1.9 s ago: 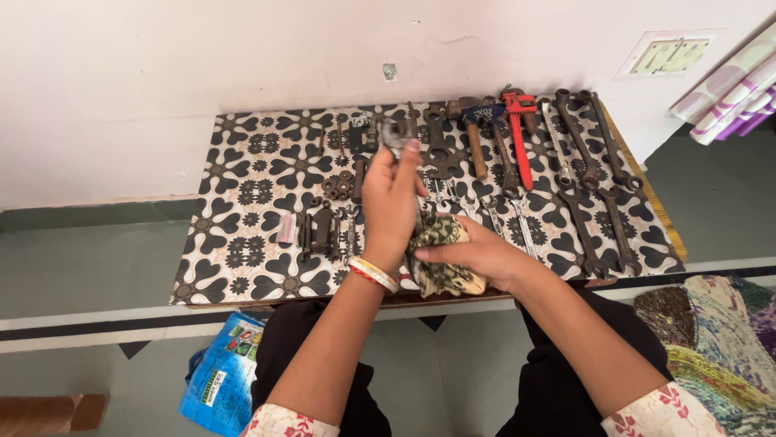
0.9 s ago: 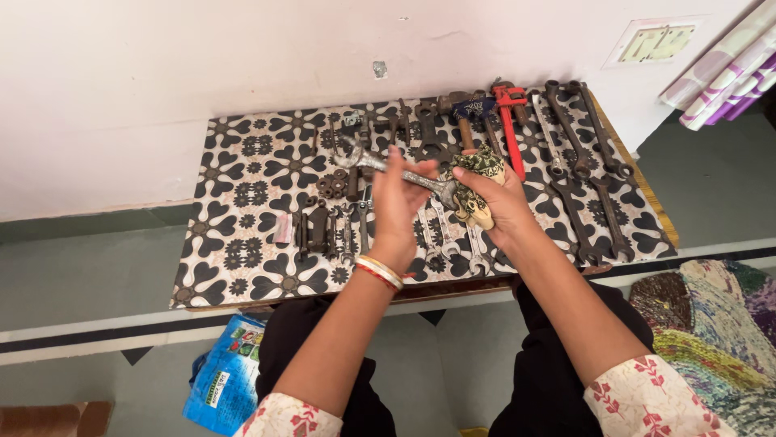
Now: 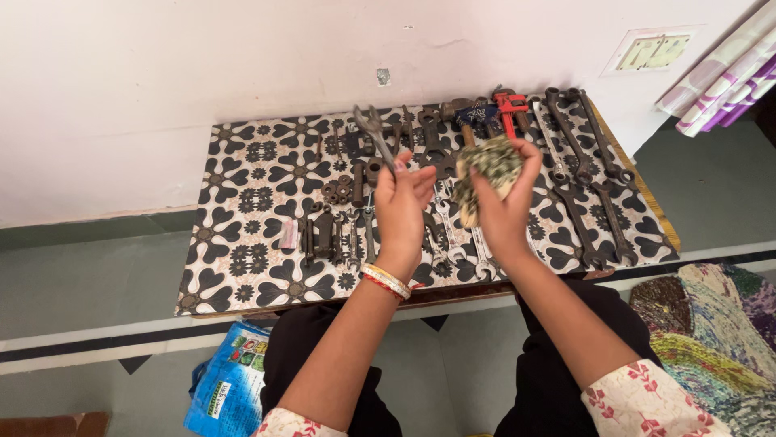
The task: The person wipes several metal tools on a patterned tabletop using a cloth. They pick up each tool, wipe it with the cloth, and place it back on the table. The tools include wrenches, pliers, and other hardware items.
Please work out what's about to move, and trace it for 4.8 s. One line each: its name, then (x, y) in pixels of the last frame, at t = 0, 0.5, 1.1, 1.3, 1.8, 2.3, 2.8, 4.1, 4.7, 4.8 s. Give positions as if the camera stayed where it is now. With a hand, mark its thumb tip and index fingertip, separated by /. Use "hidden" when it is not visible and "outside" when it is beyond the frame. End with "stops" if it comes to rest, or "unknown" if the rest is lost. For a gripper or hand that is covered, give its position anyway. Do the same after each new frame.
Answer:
large silver open-ended wrench: (398, 177) (398, 182) (403, 186) (390, 177) (415, 185) (409, 183) (394, 184) (428, 232) (440, 221) (437, 222)
green and cream patterned cloth: (487, 176) (434, 226) (435, 234) (429, 252) (442, 224) (438, 225) (429, 250) (455, 202) (485, 181) (473, 184)
left hand: (399, 166)/(411, 156) (389, 169)/(416, 166) (396, 172)/(422, 174) (384, 164)/(407, 164) (410, 174)/(435, 178) (401, 169)/(427, 173) (386, 162)/(408, 161) (422, 174)/(452, 219) (452, 193)/(458, 228) (451, 195)/(452, 230)
right hand: (475, 173)/(507, 147) (428, 239)/(427, 202) (431, 249)/(425, 216) (429, 267)/(420, 234) (431, 238)/(431, 200) (428, 243)/(429, 205) (424, 266)/(419, 231) (452, 217)/(456, 183) (508, 156)/(482, 159) (489, 160)/(467, 169)

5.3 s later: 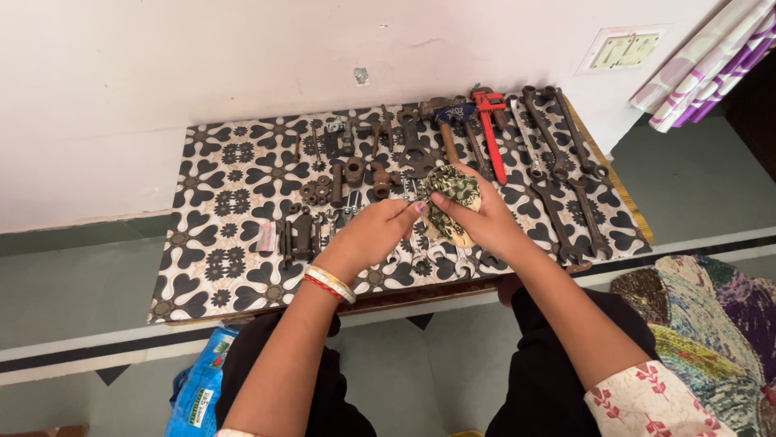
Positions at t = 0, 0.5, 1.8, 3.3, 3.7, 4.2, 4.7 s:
large silver open-ended wrench: (395, 221) (398, 218) (399, 191) (435, 224) (417, 212) (403, 221) (427, 219)
green and cream patterned cloth: (452, 200) (462, 199) (472, 200) (497, 165) (484, 173) (445, 193) (458, 179)
left hand: (418, 207)/(401, 235) (412, 190)/(398, 237) (436, 204)/(405, 202) (449, 215)/(437, 221) (426, 201)/(419, 209) (413, 205)/(407, 209) (436, 207)/(428, 214)
right hand: (437, 199)/(440, 170) (452, 206)/(446, 183) (453, 210)/(452, 179) (490, 161)/(510, 144) (486, 153)/(477, 145) (431, 186)/(433, 178) (453, 162)/(452, 168)

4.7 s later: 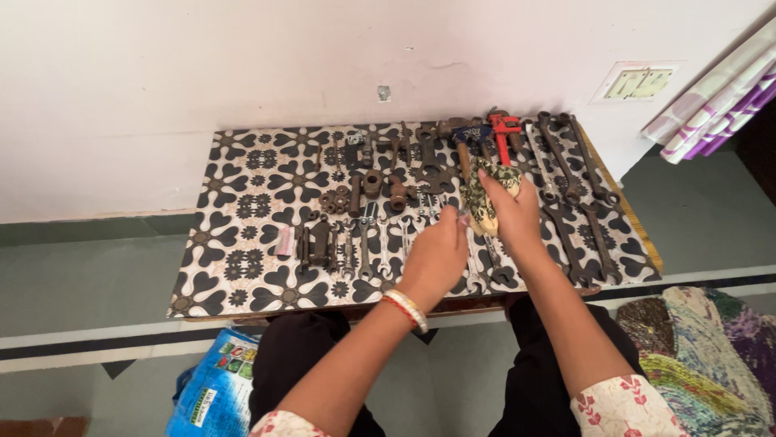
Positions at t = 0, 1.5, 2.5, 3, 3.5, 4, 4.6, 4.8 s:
large silver open-ended wrench: (455, 231) (435, 236) (400, 206) (360, 194) (357, 197) (407, 178) (447, 207) (448, 211)
green and cream patterned cloth: (487, 194) (461, 207) (437, 249) (434, 246) (420, 227) (455, 212) (508, 188) (514, 187)
left hand: (465, 220)/(456, 226) (431, 210)/(443, 221) (383, 169)/(405, 189) (333, 170)/(349, 171) (325, 170)/(347, 175) (403, 155)/(412, 163) (451, 188)/(472, 195) (460, 195)/(476, 193)
right hand: (484, 177)/(481, 183) (451, 212)/(452, 184) (422, 232)/(419, 225) (418, 234)/(422, 219) (435, 206)/(415, 204) (440, 204)/(448, 186) (501, 175)/(508, 170) (516, 166)/(517, 167)

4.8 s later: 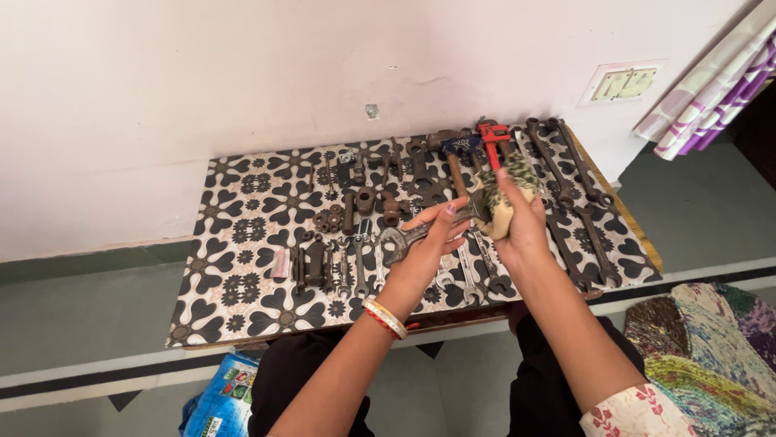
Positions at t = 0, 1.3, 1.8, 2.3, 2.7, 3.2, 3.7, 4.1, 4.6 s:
large silver open-ended wrench: (439, 223) (368, 204) (398, 216) (389, 215) (361, 214) (409, 239) (394, 225) (406, 238) (425, 246)
green and cream patterned cloth: (504, 194) (433, 251) (432, 249) (431, 259) (433, 261) (430, 241) (427, 276) (426, 265) (444, 233)
left hand: (449, 207)/(466, 203) (335, 183)/(363, 196) (397, 191)/(405, 220) (386, 184)/(399, 207) (335, 182)/(363, 201) (388, 185)/(405, 208) (386, 180)/(412, 177) (401, 189)/(427, 196) (416, 189)/(439, 197)
right hand: (504, 174)/(506, 175) (422, 253)/(425, 228) (428, 230)/(415, 239) (420, 251)/(415, 241) (415, 257)/(415, 242) (427, 251)/(426, 227) (407, 280)/(408, 260) (407, 261)/(413, 238) (430, 231)/(438, 208)

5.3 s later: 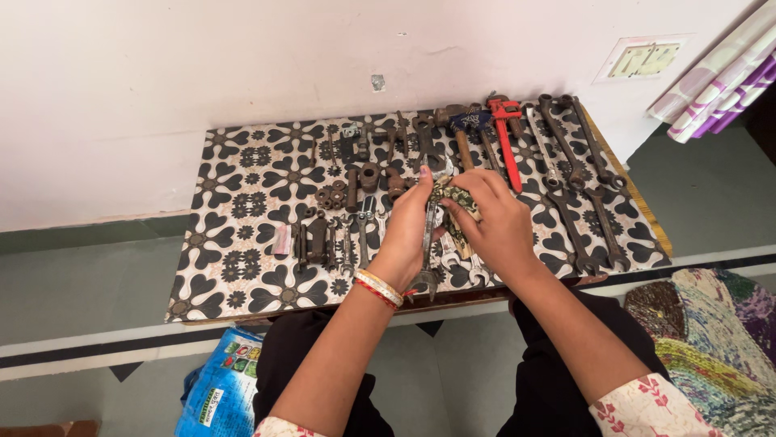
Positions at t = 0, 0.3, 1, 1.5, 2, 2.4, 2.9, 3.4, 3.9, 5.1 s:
large silver open-ended wrench: (429, 227) (423, 230) (436, 233) (444, 218) (425, 222) (423, 223) (411, 240) (418, 232) (426, 245) (428, 244)
green and cream patterned cloth: (456, 206) (454, 209) (487, 187) (497, 186) (473, 207) (477, 206) (454, 208) (477, 178) (464, 206) (461, 211)
left hand: (422, 168)/(449, 186) (421, 168)/(444, 192) (457, 197)/(447, 223) (474, 206)/(464, 194) (451, 195)/(435, 199) (451, 197)/(435, 207) (465, 222)/(424, 235) (440, 190)/(434, 231) (430, 186)/(445, 228) (425, 175)/(446, 226)
right hand: (445, 200)/(456, 181) (442, 204)/(452, 186) (480, 171)/(493, 161) (518, 158)/(519, 154) (468, 195)/(466, 177) (472, 188)/(476, 174) (452, 222)/(444, 200) (485, 196)/(468, 177) (463, 206)/(464, 176) (462, 208)/(459, 182)

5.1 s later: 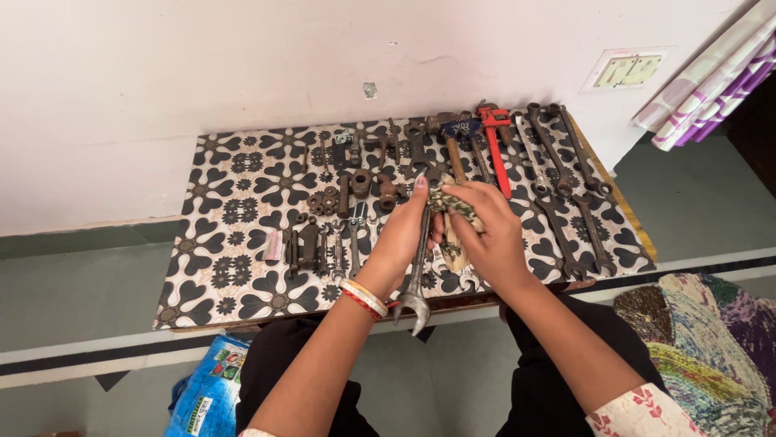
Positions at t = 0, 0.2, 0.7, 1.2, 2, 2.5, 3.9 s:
large silver open-ended wrench: (421, 249) (412, 251) (390, 214) (421, 239) (396, 226) (416, 254) (393, 244)
green and cream patterned cloth: (453, 216) (455, 227) (434, 272) (478, 206) (445, 208) (466, 206) (418, 216)
left hand: (419, 180)/(438, 231) (422, 184)/(431, 232) (365, 161)/(397, 190) (467, 204)/(450, 194) (409, 193)/(406, 182) (457, 216)/(449, 207) (392, 176)/(411, 193)
right hand: (455, 213)/(452, 188) (441, 224)/(443, 199) (409, 269)/(400, 252) (520, 179)/(465, 171) (469, 245)/(477, 156) (486, 180)/(468, 188) (462, 242)/(423, 216)

